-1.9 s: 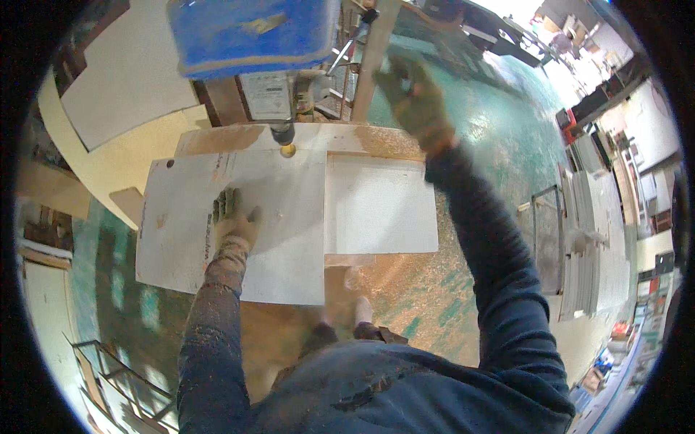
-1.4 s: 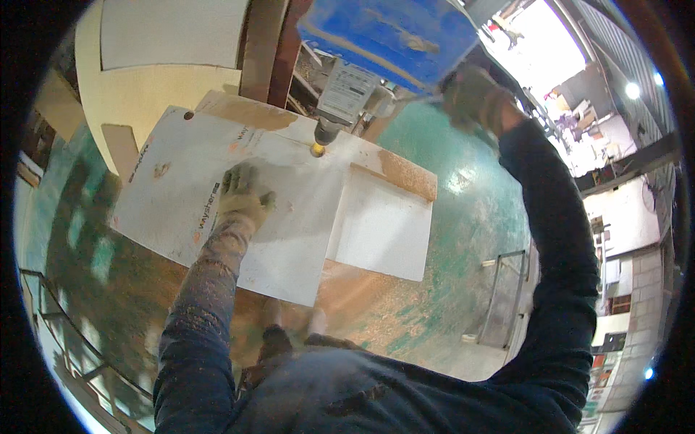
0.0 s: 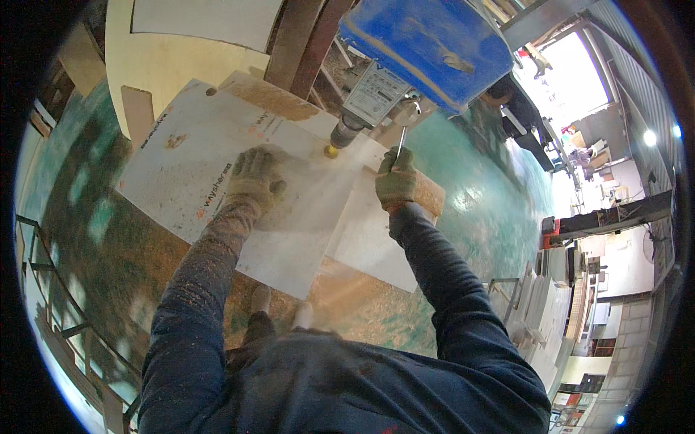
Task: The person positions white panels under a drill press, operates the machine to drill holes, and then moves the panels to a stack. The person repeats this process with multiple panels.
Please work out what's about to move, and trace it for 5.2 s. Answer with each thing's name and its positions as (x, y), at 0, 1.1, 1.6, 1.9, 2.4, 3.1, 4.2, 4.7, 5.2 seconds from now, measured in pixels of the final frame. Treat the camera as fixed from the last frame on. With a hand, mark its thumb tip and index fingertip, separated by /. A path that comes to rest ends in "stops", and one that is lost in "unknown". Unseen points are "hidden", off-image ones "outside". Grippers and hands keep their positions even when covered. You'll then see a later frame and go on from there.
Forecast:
white laminated panel: (239, 187) (220, 186) (229, 189) (189, 248) (202, 394) outside (77, 383) (74, 395) hidden
drill press feed lever: (400, 146) hidden hidden (433, 96) (433, 96) hidden hidden hidden hidden
left hand: (274, 185)/(263, 154) (177, 205)/(164, 193) (218, 246)/(225, 231) (168, 316)/(166, 289) (205, 433)/(197, 425) outside unknown
right hand: (381, 153)/(382, 153) (290, 236)/(302, 206) (288, 241)/(303, 210) (258, 319)/(266, 281) (271, 345)/(256, 332) (241, 424)/(241, 417) (90, 387)/(90, 367) (84, 404)/(80, 395) outside

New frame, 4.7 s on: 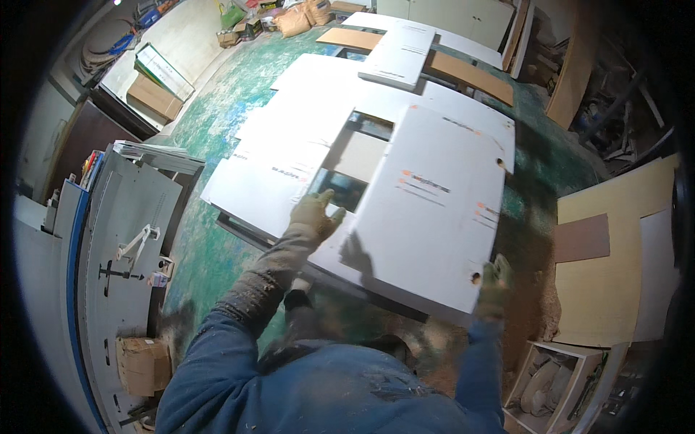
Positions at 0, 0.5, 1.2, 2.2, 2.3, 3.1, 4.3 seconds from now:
white laminated panel: (434, 201) (459, 192) (459, 192) (459, 192) (459, 192) hidden hidden
white laminated panel with torn film: (285, 163) (285, 163) (281, 155) (375, 325) (400, 346) outside (570, 403)
left hand: (339, 211)/(325, 193) (231, 192)/(222, 194) (230, 170)/(227, 184) (312, 242)/(382, 212) (334, 265)/(403, 236) (507, 391)/(503, 386) (573, 372)/(568, 370)
right hand: (484, 264)/(491, 257) (296, 251)/(309, 252) (291, 229)/(304, 244) outside outside outside outside

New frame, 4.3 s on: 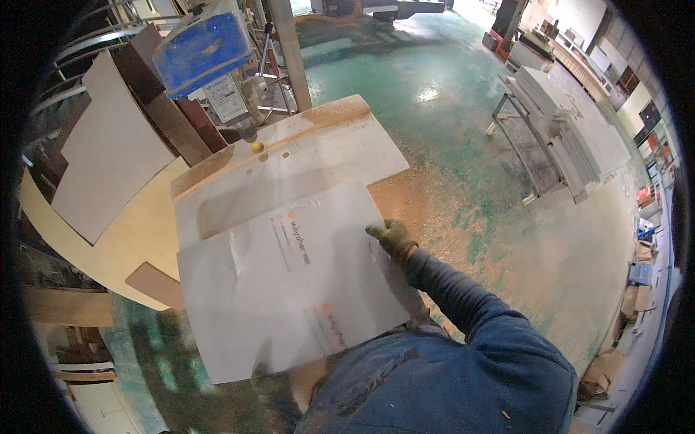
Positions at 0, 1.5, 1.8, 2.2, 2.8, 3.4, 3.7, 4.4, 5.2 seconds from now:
white laminated panel with torn film: (293, 284) (360, 213) (338, 194) (336, 187) (333, 183) (338, 181) (323, 179) (325, 180) (319, 182)
drill press feed lever: hidden (265, 55) (265, 55) hidden hidden hidden hidden (276, 57) (272, 94)
left hand: (259, 365)/(263, 347) (374, 286)/(381, 286) (298, 225)/(276, 211) (294, 214)/(270, 199) (291, 208)/(267, 195) (290, 199)/(263, 189) stops
right hand: (368, 227)/(373, 230) (456, 190)/(461, 196) (444, 180)/(452, 185) (443, 167)/(448, 175) (442, 165)/(444, 171) (444, 170)/(448, 171) (417, 116)/(421, 108) (285, 56)/(292, 59) (281, 105)/(288, 109)

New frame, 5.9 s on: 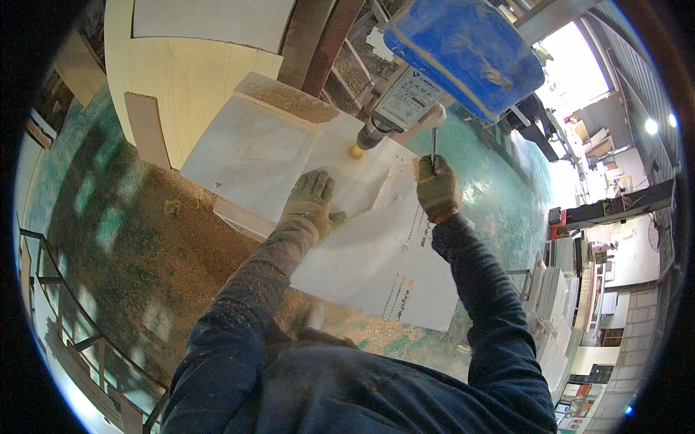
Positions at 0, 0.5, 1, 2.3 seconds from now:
white laminated panel with torn film: (375, 230) (377, 232) (384, 237) (277, 181)
drill press feed lever: (434, 146) (437, 147) (490, 109) (490, 109)
left hand: (341, 214)/(328, 177) (340, 212)/(328, 174) (336, 212)/(325, 175) (302, 198)/(299, 164)
right hand: (426, 161)/(425, 166) (427, 160)/(433, 158) (451, 301)/(465, 294) (308, 266)/(302, 270)

